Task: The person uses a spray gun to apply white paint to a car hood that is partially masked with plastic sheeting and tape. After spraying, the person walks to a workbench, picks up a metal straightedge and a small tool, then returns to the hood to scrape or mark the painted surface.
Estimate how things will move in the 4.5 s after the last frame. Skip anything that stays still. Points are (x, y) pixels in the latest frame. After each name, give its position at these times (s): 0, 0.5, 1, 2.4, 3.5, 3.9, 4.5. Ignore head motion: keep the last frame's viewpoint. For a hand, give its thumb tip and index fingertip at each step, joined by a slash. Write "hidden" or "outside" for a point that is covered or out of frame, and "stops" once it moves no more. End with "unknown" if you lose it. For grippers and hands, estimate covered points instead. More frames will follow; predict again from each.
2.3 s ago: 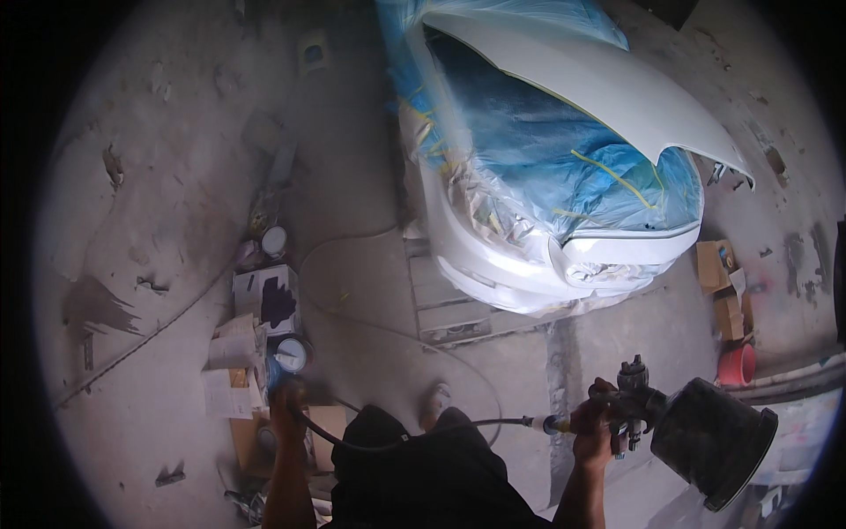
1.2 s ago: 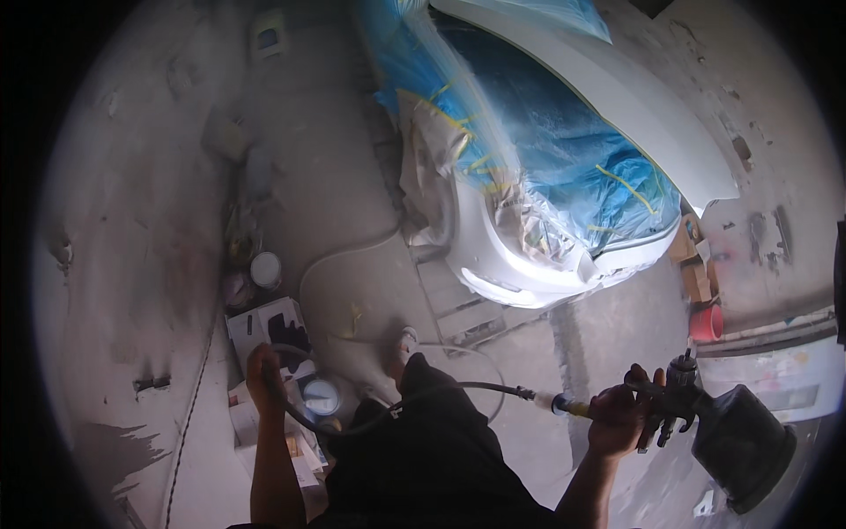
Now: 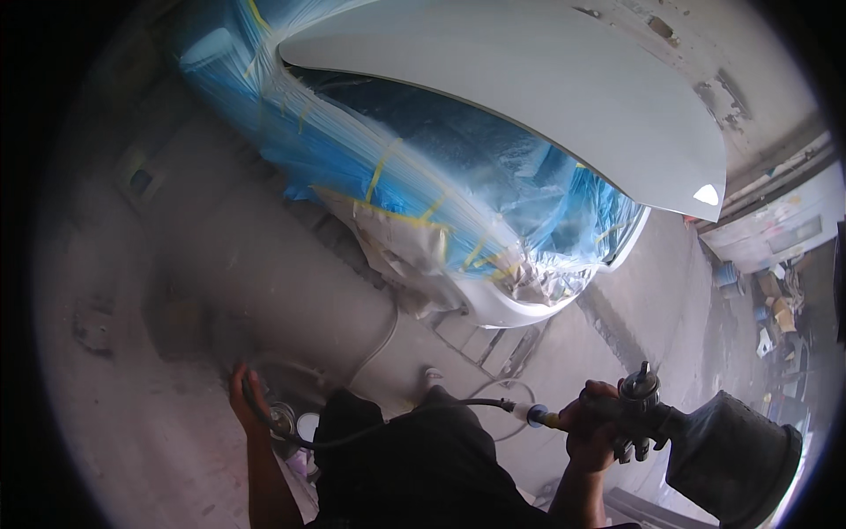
paint spray gun with metal cup: (694, 443) outside (611, 515) (337, 209) (105, 233) (162, 125) (146, 64)
long air hose: (357, 435) (259, 410) (265, 420) (193, 219) (173, 177) (142, 185) (112, 169)
left hand: (250, 376)/(243, 367) (220, 332)/(218, 325) (212, 340)/(208, 332) (187, 208)/(187, 208) (193, 158)/(195, 156) (148, 186)/(150, 186) (108, 208)/(107, 208)
right hand: (609, 432)/(617, 377) (516, 504)/(515, 448) (510, 474)/(505, 419) (311, 191)/(338, 183) (152, 203)/(197, 204) (175, 141)/(196, 140) (140, 89)/(152, 89)

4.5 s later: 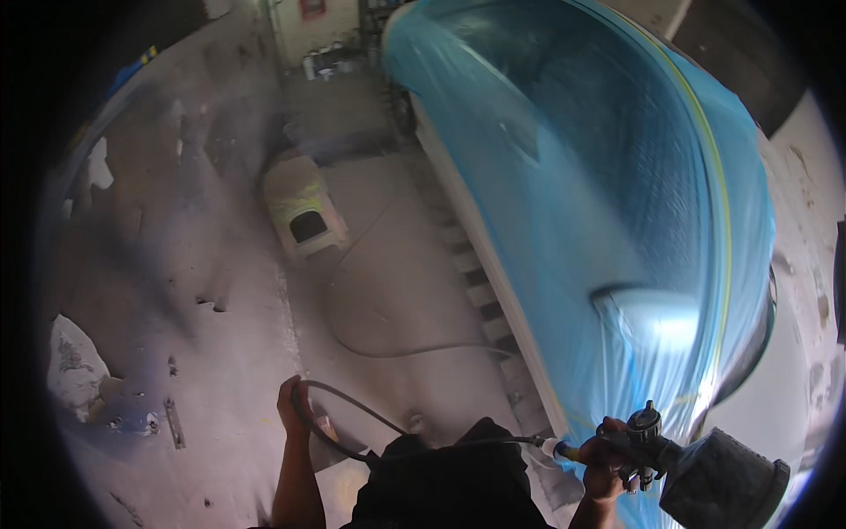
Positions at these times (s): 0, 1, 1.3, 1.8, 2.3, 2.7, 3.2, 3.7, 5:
paint spray gun with metal cup: (687, 469) (538, 70) (520, 23) (483, 10) outside outside (362, 11) (359, 8) (357, 7)
long air hose: (403, 455) (341, 175) (346, 133) (371, 88) (363, 61) (335, 29) (338, 31) hidden (324, 28)
left hand: (302, 385)/(297, 378) (303, 199)/(299, 193) (318, 165)/(314, 163) (335, 122)/(332, 123) (325, 111)/(321, 110) (321, 86)/(321, 87) (330, 45)/(329, 44) (350, 23)/(339, 20) (352, 23)/(346, 22)
right hand: (617, 453)/(608, 421) (494, 87)/(505, 88) (484, 41)/(502, 43) (460, 22)/(470, 24) outside outside (350, 20)/(348, 22) (345, 16)/(345, 17) outside

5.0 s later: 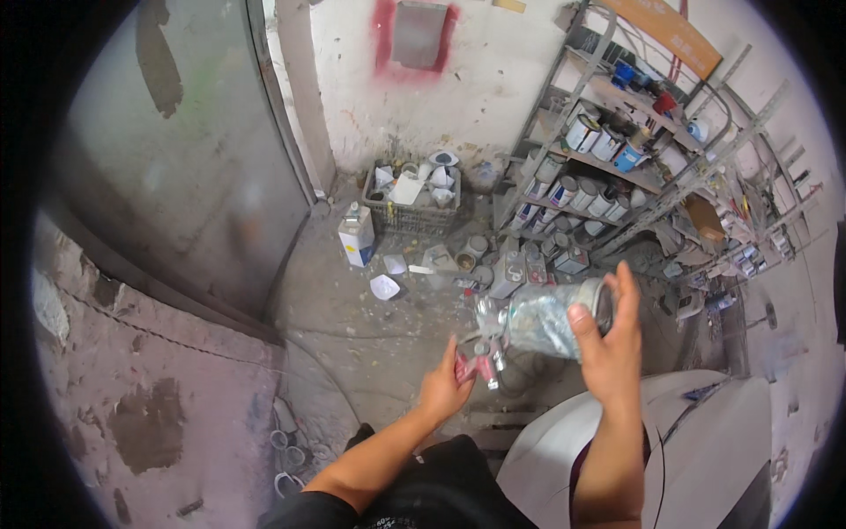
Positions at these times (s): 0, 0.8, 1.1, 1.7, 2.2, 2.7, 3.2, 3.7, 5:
paint spray gun with metal cup: (531, 328) (500, 296) (473, 291) (448, 273) (342, 265) (317, 246) (325, 272) (337, 276) (340, 280)
long air hose: (337, 384) (320, 353) (314, 352) (319, 357) (324, 331) (389, 338) (366, 367) (372, 369) (390, 363)
left hand: (471, 375)/(448, 337) (467, 356)/(450, 327) (454, 359)/(442, 342) (440, 345)/(430, 332) (365, 319)/(362, 317) (338, 303)/(328, 298) (334, 324)/(327, 321) (342, 323)/(337, 325) (325, 343)/(321, 345)
right hand: (572, 312)/(623, 269) (521, 291)/(575, 263) (497, 285)/(551, 253) (468, 266)/(515, 226) (490, 314)/(509, 299) (503, 355)/(511, 342) (499, 381)/(507, 376) (482, 380)/(489, 381) (478, 386)/(489, 387)

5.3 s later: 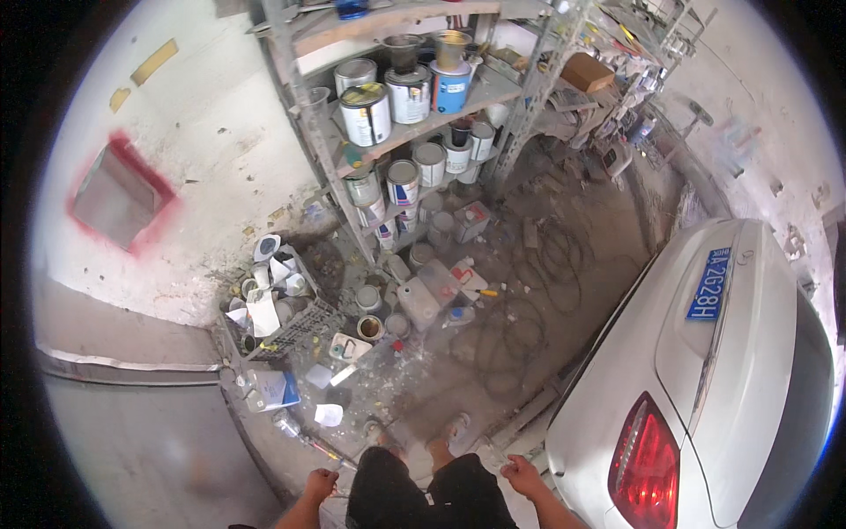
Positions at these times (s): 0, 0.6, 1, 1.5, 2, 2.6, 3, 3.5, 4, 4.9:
small thin white pointed tool: hidden hidden hidden (454, 279) (442, 299) (407, 320) (397, 330) (408, 356) (407, 346) (438, 323)
left hand: (336, 474)/(335, 481) (417, 432)/(418, 432) (463, 426)/(452, 413) (477, 424)/(466, 418) (457, 381)/(454, 381) (403, 323)/(404, 323) (396, 332)/(400, 332) (395, 362)/(399, 360) (394, 365)/(401, 367) (389, 367)/(389, 366)
right hand: (501, 470)/(509, 457) (505, 368)/(509, 356) (459, 288)/(460, 278) (453, 285)/(456, 270) (438, 289)/(438, 278) (412, 320)/(403, 298) (406, 333)/(392, 311) (415, 358)/(401, 340) (403, 348)/(407, 333) (437, 324)/(441, 310)

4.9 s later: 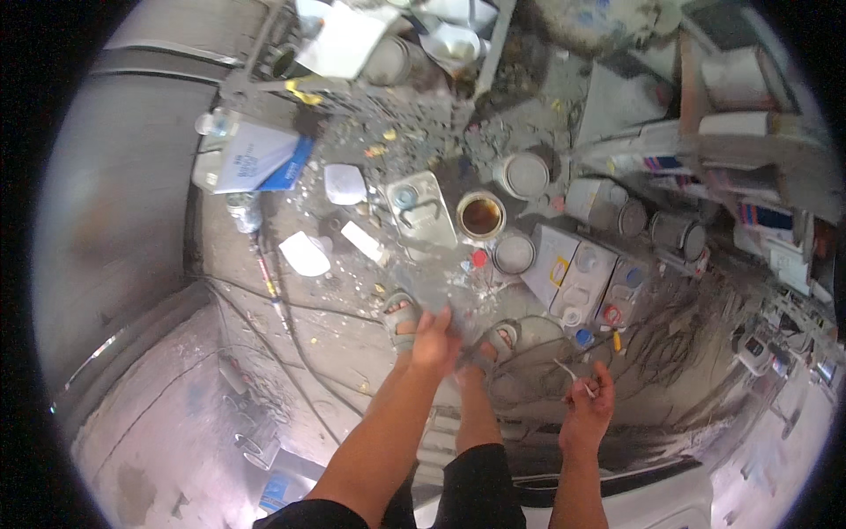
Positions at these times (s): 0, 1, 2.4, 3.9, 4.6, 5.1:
small thin white pointed tool: (576, 378) hidden hidden hidden outside outside
metal straightedge with white painted end: (403, 275) hidden hidden outside outside outside

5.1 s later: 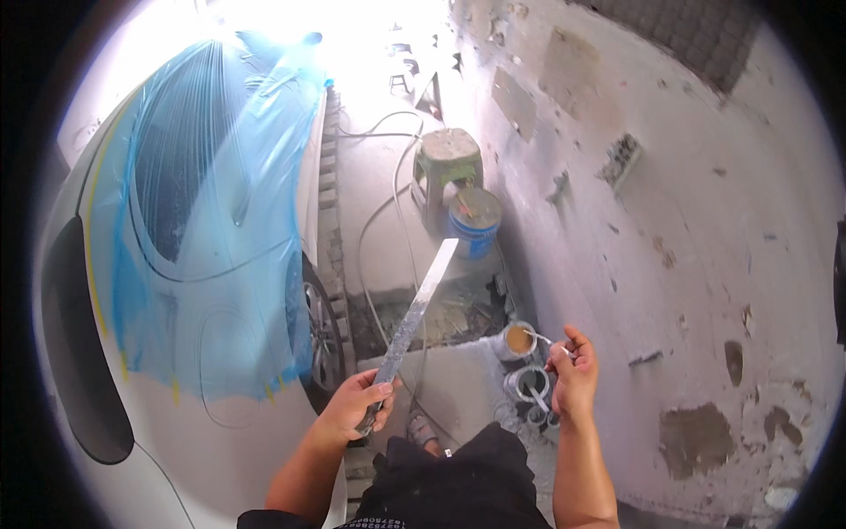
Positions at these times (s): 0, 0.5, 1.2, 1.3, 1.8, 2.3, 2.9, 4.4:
small thin white pointed tool: (553, 344) (487, 207) (419, 120) (416, 110) (403, 80) (403, 47) (393, 35) (361, 20)
metal straightedge with white painted end: (407, 333) (363, 194) (334, 120) (335, 111) (346, 76) (356, 53) (358, 42) (353, 26)
left hand: (389, 387)/(397, 384) (359, 239)/(359, 243) (330, 138)/(324, 144) (332, 126)/(325, 132) (342, 86)/(337, 89) (352, 61)/(348, 64) (357, 45)/(353, 49) (354, 25)/(350, 28)
right hand: (554, 348)/(565, 329) (491, 208)/(497, 198) (420, 118)/(426, 116) (415, 108)/(421, 106) (404, 78)/(408, 77) (401, 46)/(405, 46) (393, 33)/(396, 33) (362, 20)/(362, 19)

